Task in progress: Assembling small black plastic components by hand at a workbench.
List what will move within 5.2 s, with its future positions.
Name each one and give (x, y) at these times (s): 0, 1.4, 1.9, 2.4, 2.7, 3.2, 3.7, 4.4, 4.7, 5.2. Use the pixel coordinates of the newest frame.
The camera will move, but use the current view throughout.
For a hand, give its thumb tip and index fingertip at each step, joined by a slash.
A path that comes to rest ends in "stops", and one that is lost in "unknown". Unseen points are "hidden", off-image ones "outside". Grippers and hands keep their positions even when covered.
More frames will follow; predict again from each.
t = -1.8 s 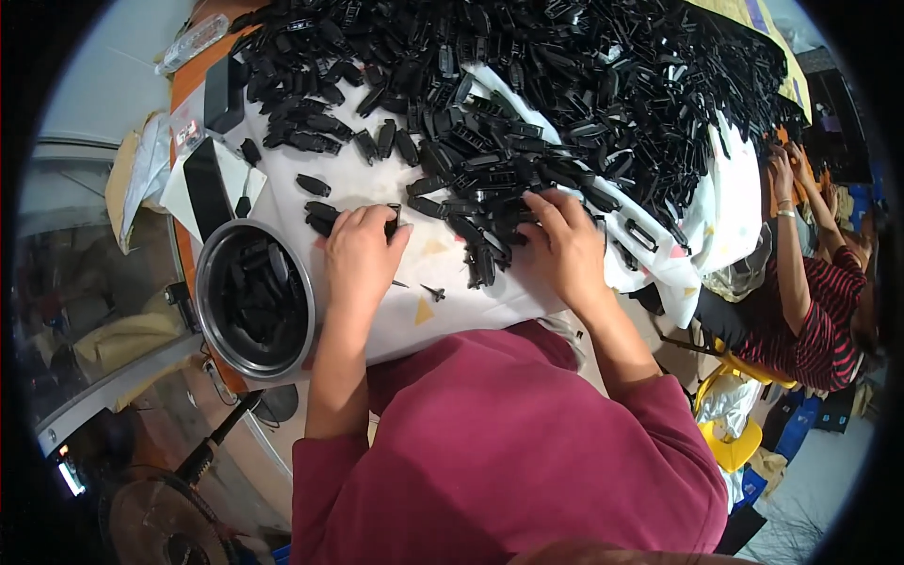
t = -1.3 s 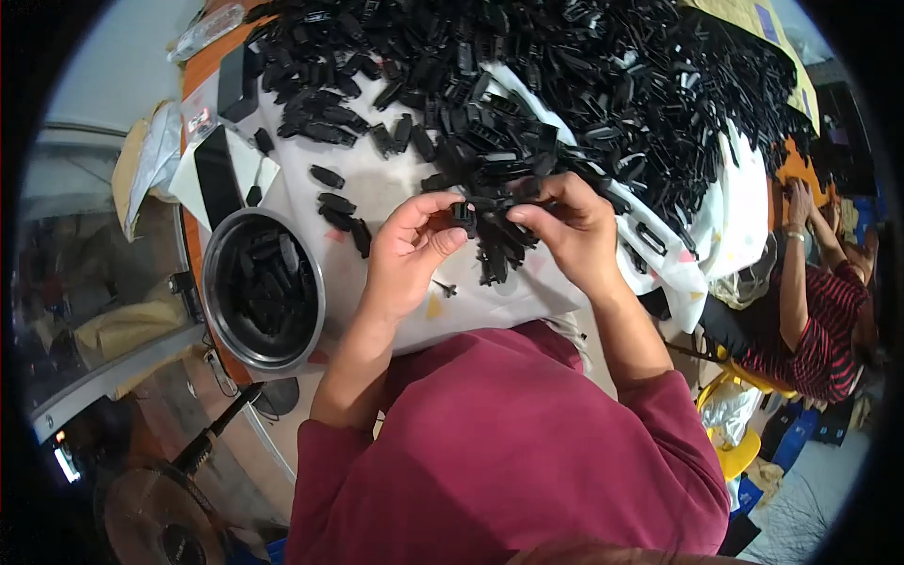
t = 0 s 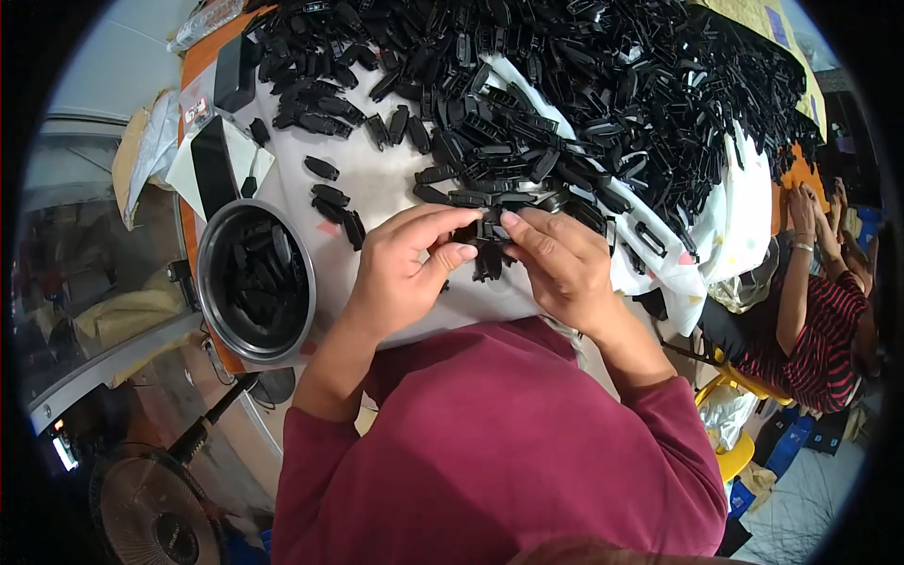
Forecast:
black plastic shell: (476, 230) (498, 240) (488, 248) (479, 268) (402, 216) (386, 215) (419, 207) (427, 219) (420, 224) hidden
black plastic clip frame: (500, 226) (536, 239) (510, 246) hidden hidden hidden hidden hidden hidden hidden
black plastic shell: hidden hidden hidden hidden hidden (412, 196) (456, 188) (463, 201) (472, 208) (391, 194)
left hand: (469, 251)/(473, 216) (499, 260)/(500, 216) (482, 264)/(489, 228) (456, 274)/(467, 243) (421, 212)/(416, 200) (419, 210)/(405, 212) (464, 203)/(452, 173) (471, 219)/(467, 185) (456, 211)/(456, 183) (408, 181)/(401, 174)
right hand: (514, 246)/(508, 217) (545, 256)/(549, 227) (519, 272)/(509, 242) (491, 289)/(493, 258) (545, 238)/(550, 217) (494, 166)/(489, 139) (499, 181)/(501, 161) (483, 223)/(477, 189) (477, 230)/(489, 184) (511, 175)/(506, 159)

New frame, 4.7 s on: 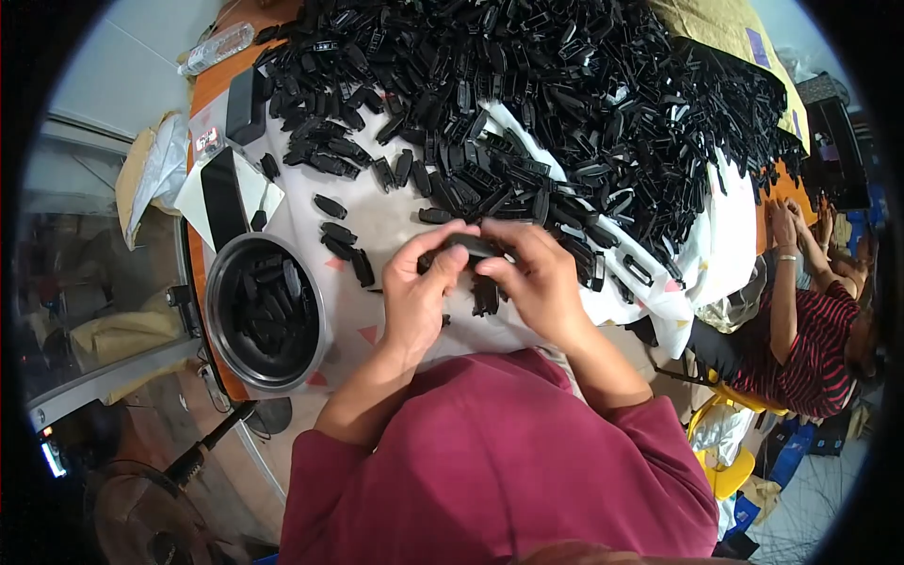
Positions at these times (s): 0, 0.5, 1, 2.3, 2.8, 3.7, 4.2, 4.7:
black plastic shell: (473, 247) (394, 232) (386, 244) (402, 238) (421, 248) hidden hidden hidden
black plastic shell: hidden hidden (418, 229) (438, 223) (471, 231) (299, 305) hidden hidden
left hand: (459, 250)/(458, 223) (411, 220)/(404, 213) (411, 242)/(399, 219) (421, 248)/(422, 215) (459, 245)/(457, 213) (290, 290)/(269, 268) (453, 283)/(461, 265) (445, 282)/(436, 276)
right hand: (478, 267)/(488, 224) (507, 214)/(502, 198) (449, 239)/(444, 208) (481, 219)/(482, 217) (501, 216)/(503, 222) (404, 314)/(410, 285) (521, 290)/(527, 275) (488, 288)/(500, 270)

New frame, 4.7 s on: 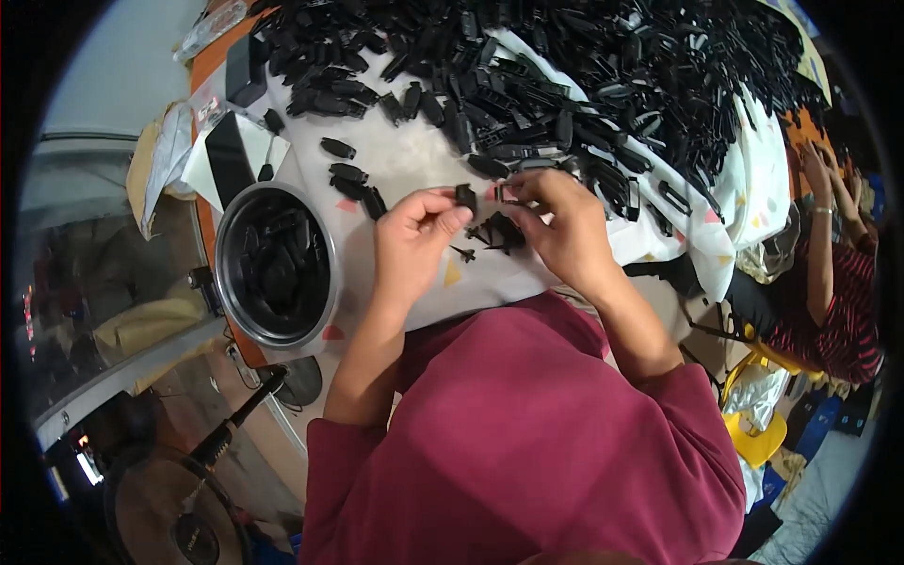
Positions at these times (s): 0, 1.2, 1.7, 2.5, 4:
black plastic shell: (465, 199) (491, 242) (477, 231) (448, 207) hidden
black plastic shell: (487, 167) (487, 167) (493, 170) (503, 176) hidden
black plastic clip frame: hidden (537, 188) (539, 196) (536, 169) hidden
left hand: (465, 215)/(455, 209) (457, 230)/(466, 217) (484, 179)/(477, 166) (500, 197)/(488, 162) (498, 164)/(491, 159)
right hand: (513, 219)/(524, 197) (490, 263)/(500, 240) (531, 207)/(538, 185) (551, 194)/(546, 160) (546, 194)/(550, 169)

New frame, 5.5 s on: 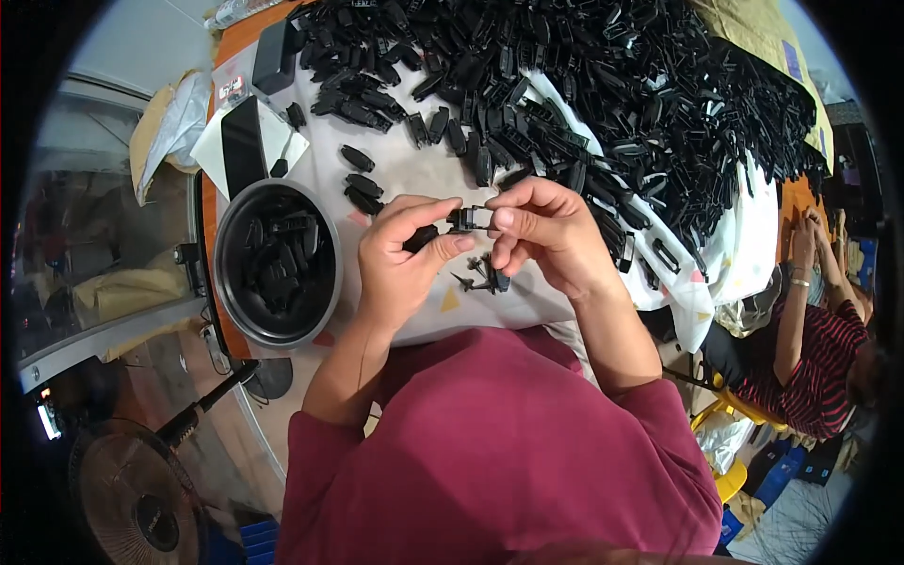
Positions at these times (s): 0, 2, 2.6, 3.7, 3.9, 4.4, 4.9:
black plastic shell: (499, 274) (499, 274) (469, 232) (488, 235) (491, 247) (497, 254) hidden
black plastic clip frame: hidden hidden (507, 203) (518, 225) (510, 250) hidden hidden
left hand: (466, 241)/(453, 203) (412, 246)/(416, 235) (473, 251)/(453, 230) (489, 254)/(479, 210) (485, 256)/(481, 219) (469, 234)/(486, 223) (497, 188)/(482, 168)
right hand: (504, 210)/(496, 206) (515, 266)/(520, 235) (512, 217)/(519, 202) (531, 249)/(523, 217) (523, 265)/(513, 233) (497, 274)/(501, 260) (559, 200)/(582, 175)

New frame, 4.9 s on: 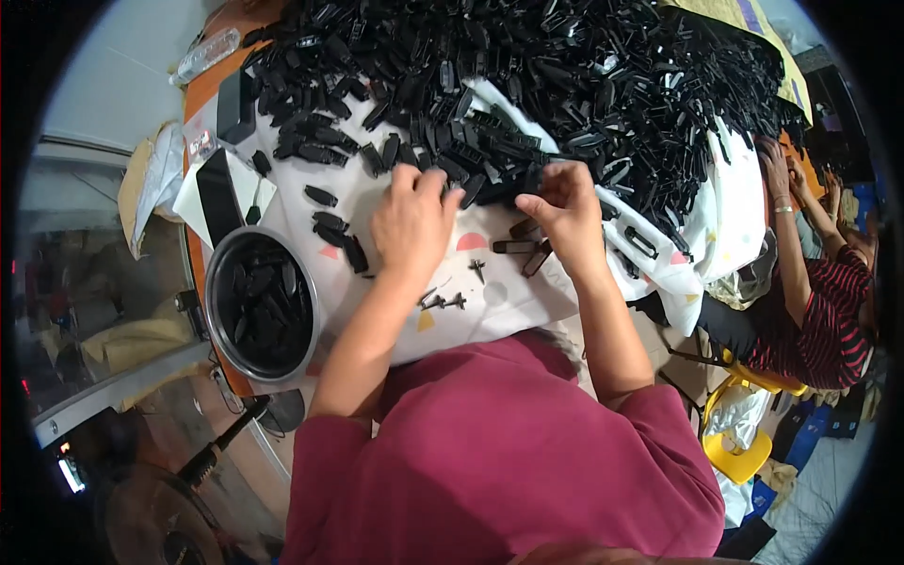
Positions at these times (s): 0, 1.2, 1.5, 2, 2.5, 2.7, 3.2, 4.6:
black plastic shell: hidden hidden (466, 226) (472, 237) (464, 243) (470, 253) hidden (425, 258)
black plastic clip frame: hidden (498, 216) (500, 225) (500, 241) hidden hidden hidden hidden
right hand: (519, 205)/(540, 175) (510, 238)/(503, 203) (514, 239)/(505, 207) (513, 258)/(501, 223) (479, 263)/(484, 228) (472, 269)/(478, 252) (520, 255)/(516, 236) (506, 228)/(495, 230)

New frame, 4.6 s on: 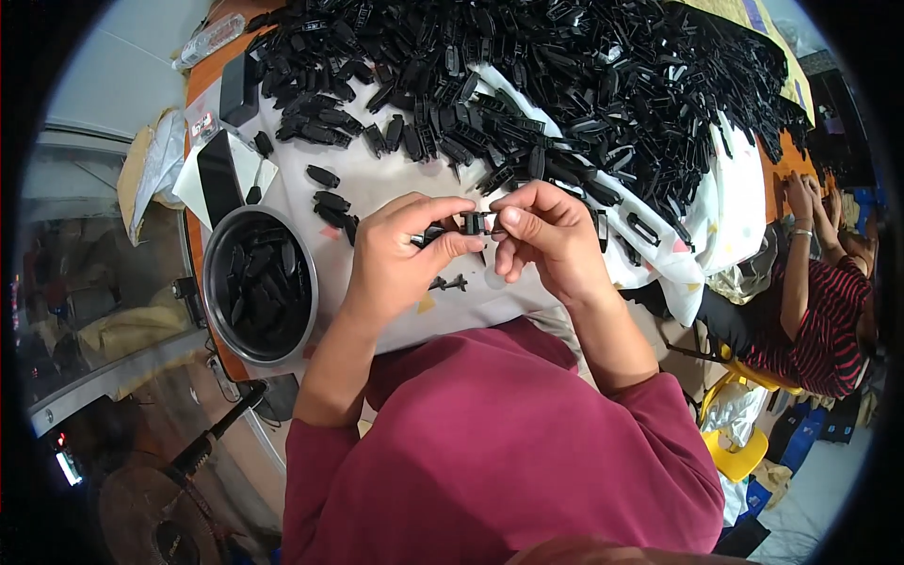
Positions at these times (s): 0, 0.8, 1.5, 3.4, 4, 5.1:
black plastic shell: (428, 234) (431, 285) hidden hidden hidden hidden
black plastic shell: (354, 232) (354, 232) (352, 229) (460, 246) (470, 239) (446, 222)
black plastic clip frame: hidden hidden (540, 241) (488, 242) hidden hidden
left hand: (476, 239)/(469, 202) (440, 235)/(455, 209) (356, 244)/(343, 244) (459, 256)/(460, 223) (445, 226)/(460, 212) (497, 236)/(489, 199)
right hand: (510, 206)/(499, 208) (482, 246)/(481, 225) (546, 249)/(538, 231) (492, 228)/(505, 233) (485, 245)/(482, 241) (539, 191)/(534, 202)

